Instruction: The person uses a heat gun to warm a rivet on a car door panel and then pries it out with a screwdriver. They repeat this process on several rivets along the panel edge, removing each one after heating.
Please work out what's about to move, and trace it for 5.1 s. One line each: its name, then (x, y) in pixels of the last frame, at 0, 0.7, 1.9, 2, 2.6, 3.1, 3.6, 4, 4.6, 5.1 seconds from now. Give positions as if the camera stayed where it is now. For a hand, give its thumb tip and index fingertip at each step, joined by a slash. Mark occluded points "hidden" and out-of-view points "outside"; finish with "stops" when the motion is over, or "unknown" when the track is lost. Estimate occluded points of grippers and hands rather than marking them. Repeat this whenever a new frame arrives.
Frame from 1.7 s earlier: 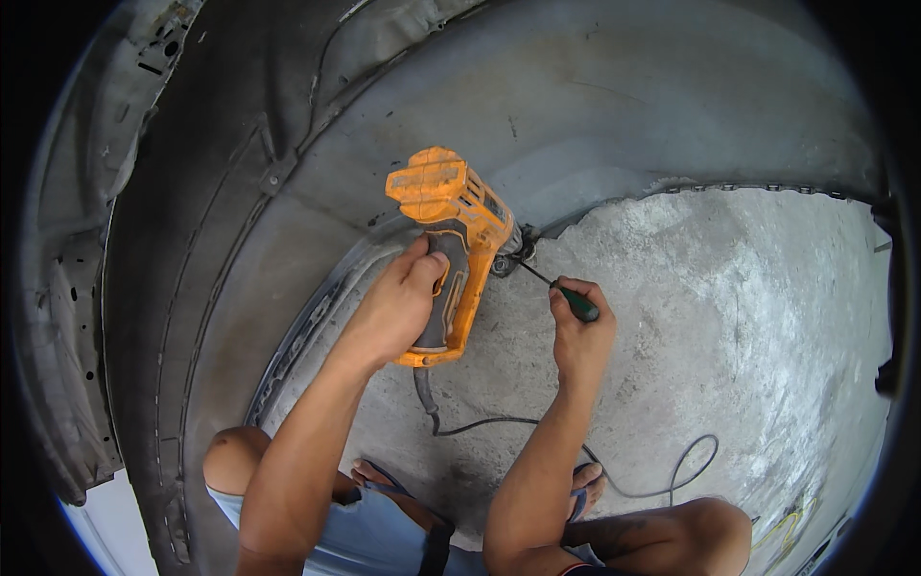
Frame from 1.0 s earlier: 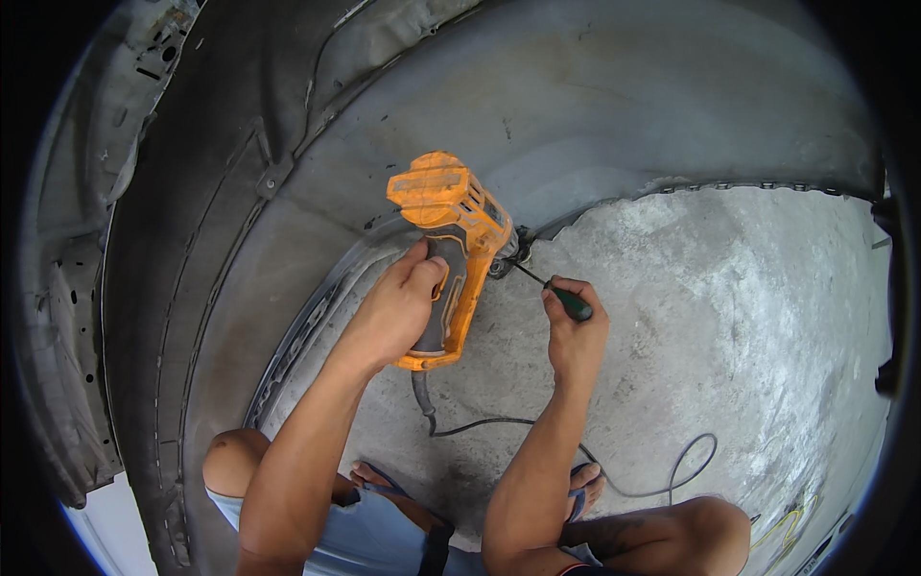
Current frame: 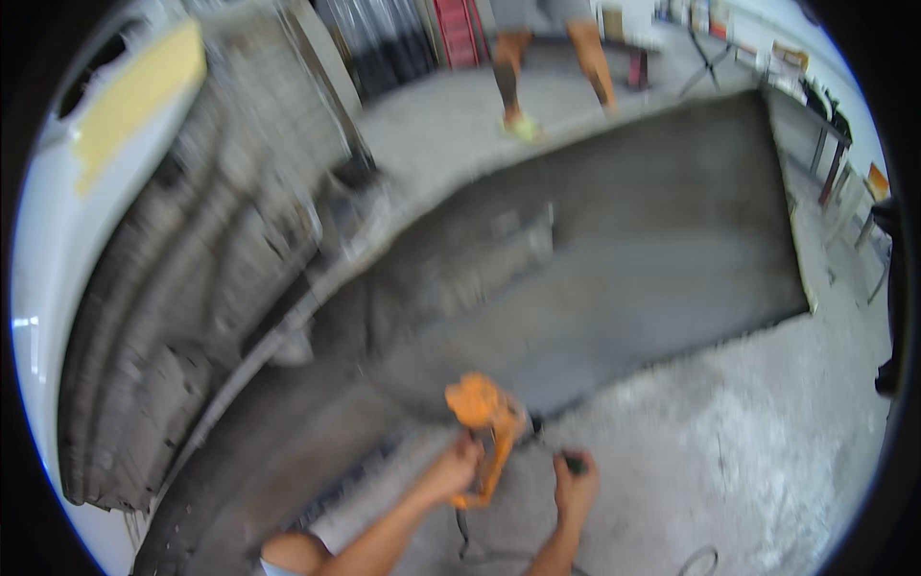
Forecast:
orange heat gun: (486, 425) (492, 426) (483, 437) (481, 438) (475, 428) (477, 429) (480, 428) (478, 431) (463, 437) (468, 492)
green-handled screwdriver: (566, 459) (565, 450) (565, 459) (568, 460) (565, 458) (561, 457) (578, 448) (562, 436) stops
left hand: (474, 438)/(474, 439) (476, 445)/(473, 429) (468, 456)/(458, 442) (467, 456)/(458, 444) (460, 447)/(455, 439) (463, 446)/(459, 437) (464, 448)/(462, 435) (457, 452)/(461, 439) (438, 464)/(455, 454) (437, 537)/(440, 489)
right hand: (556, 457)/(564, 455) (554, 447)/(561, 445) (564, 454)/(560, 457) (567, 454)/(563, 456) (561, 453)/(559, 455) (553, 457)/(557, 455) (575, 444)/(574, 444) (558, 435)/(562, 432) stops

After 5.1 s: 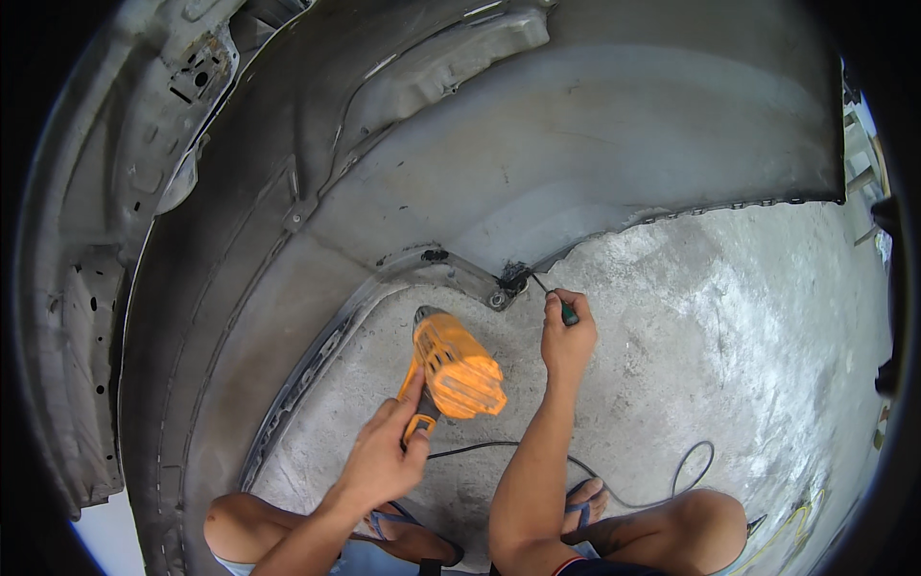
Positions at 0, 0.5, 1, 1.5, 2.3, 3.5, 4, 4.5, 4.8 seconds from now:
green-handled screwdriver: (555, 300) (563, 292) (561, 302) (563, 296) (563, 299) (569, 283) (573, 296) stops
left hand: (418, 436)/(414, 370) (450, 440)/(439, 391) (474, 442)/(451, 396) (470, 450)/(451, 400) (474, 454)/(449, 405) (470, 455)/(452, 404) (495, 314)/(479, 308) (486, 300)/(491, 298) (490, 306)/(497, 302)
right hand: (554, 297)/(556, 298) (560, 289)/(560, 289) (557, 297)/(554, 297) (561, 292)/(557, 291) (560, 294)/(557, 295) (564, 279)/(567, 281) (564, 286)/(569, 293) (567, 271)/(574, 287) (567, 276)/(574, 292)

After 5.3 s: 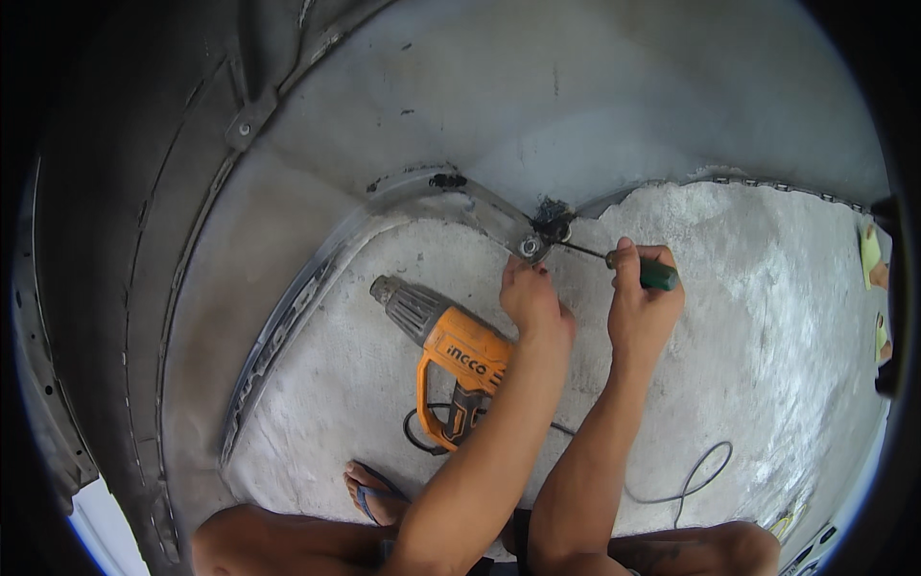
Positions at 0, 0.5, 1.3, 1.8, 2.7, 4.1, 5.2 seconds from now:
green-handled screwdriver: (622, 262) (617, 267) (616, 274) (616, 271) (629, 273) (592, 297) (576, 279)
left hand: (521, 256)/(524, 242) (520, 260)/(526, 251) (521, 250)/(527, 245) (519, 253)/(528, 250) (521, 251)/(528, 248) (529, 252)/(528, 249) (606, 287)/(599, 263)
right hand: (621, 239)/(622, 261) (618, 242)/(620, 267) (616, 252)/(617, 274) (616, 248)/(617, 272) (632, 248)/(627, 269) (577, 288)/(584, 288) (574, 276)/(583, 254)

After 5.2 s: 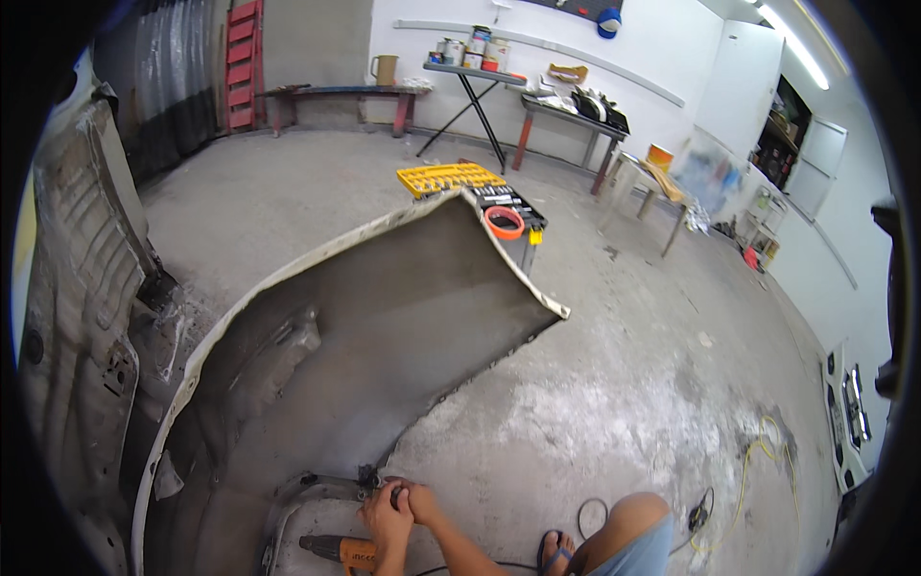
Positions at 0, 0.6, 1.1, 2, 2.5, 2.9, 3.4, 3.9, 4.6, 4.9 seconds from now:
green-handled screwdriver: (394, 495) (376, 495) (363, 498) stops
black-handled socket driver: hidden hidden (483, 154) (423, 486) (414, 489) stops
left hand: (404, 492)/(397, 483) (384, 501)/(372, 492) (371, 504)/(360, 494) (355, 499)/(345, 486) stops
right hand: (395, 494)/(396, 481) (478, 200)/(477, 189) (483, 150)/(482, 143) (433, 482)/(433, 481) (426, 486)/(424, 487) stops

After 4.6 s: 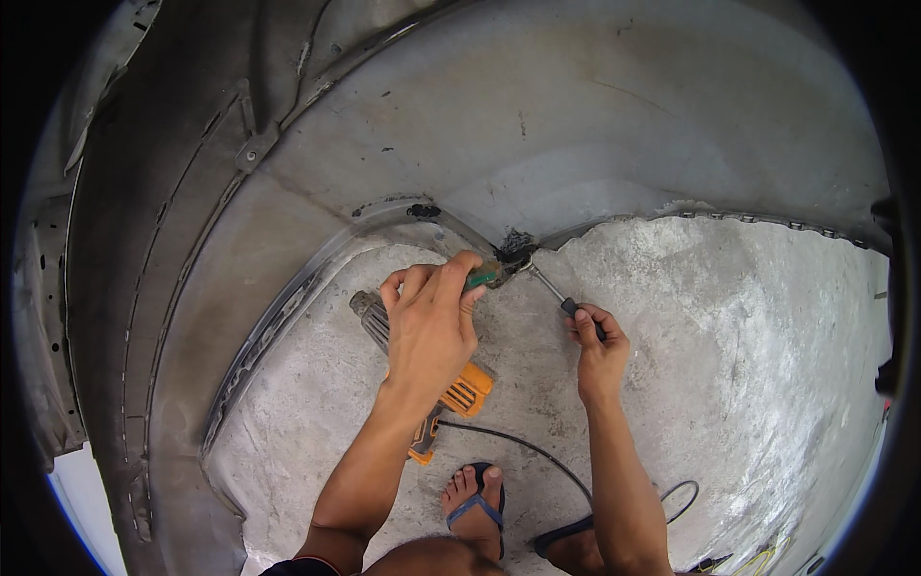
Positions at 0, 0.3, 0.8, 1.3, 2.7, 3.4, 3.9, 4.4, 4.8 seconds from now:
black-handled socket driver: (566, 302) (566, 303) (571, 302) (571, 300) (574, 299) (568, 279) (564, 274) (564, 273) (560, 289)
left hand: (476, 286)/(473, 260) (473, 287)/(472, 262) (468, 284)/(468, 260) (474, 284)/(475, 262) (475, 286)/(472, 264) (476, 282)/(476, 260) (479, 288)/(482, 265) (485, 292)/(493, 271) (477, 294)/(480, 275)
right hand: (580, 311)/(576, 308) (581, 309)/(576, 307) (587, 308)/(582, 308) (586, 304)/(582, 305) (589, 301)/(585, 304) (579, 287)/(583, 282) (573, 290)/(573, 282) (573, 288)/(574, 280) (571, 303)/(573, 294)

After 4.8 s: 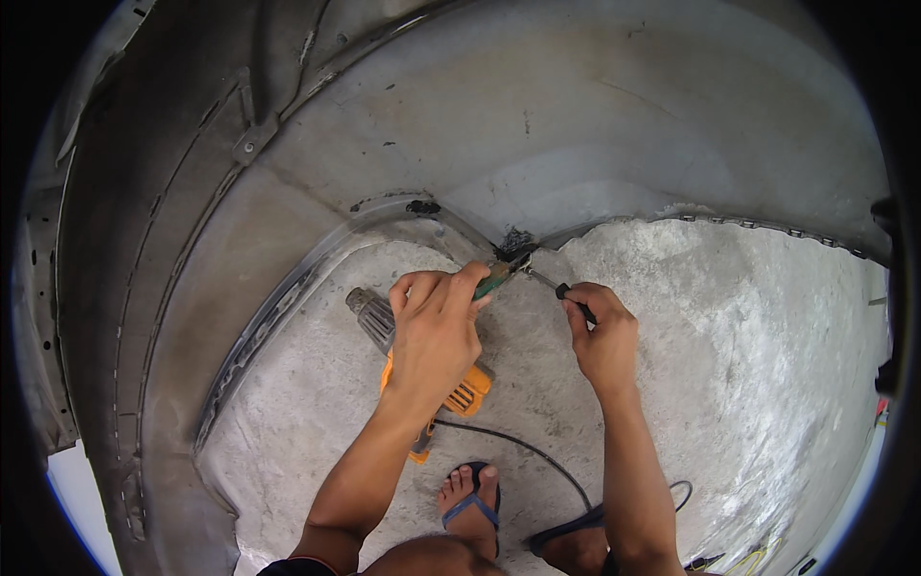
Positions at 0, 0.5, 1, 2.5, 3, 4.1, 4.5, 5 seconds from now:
green-handled screwdriver: (495, 278) (485, 279) (490, 250) (471, 229) (475, 234) (473, 273) (473, 277) (478, 279)
black-handled socket driver: (560, 289) (564, 295) (579, 287) (568, 301) (568, 302) (560, 306) stops
left hand: (478, 293)/(481, 274) (468, 294)/(472, 274) (477, 259)/(478, 238) (451, 240)/(453, 218) (453, 246)/(462, 222) (451, 286)/(453, 262) (454, 289)/(458, 265) (457, 293)/(462, 272)
right hand: (571, 303)/(573, 295) (576, 308)/(580, 300) (587, 306)/(594, 297) (577, 313)/(575, 304) stops

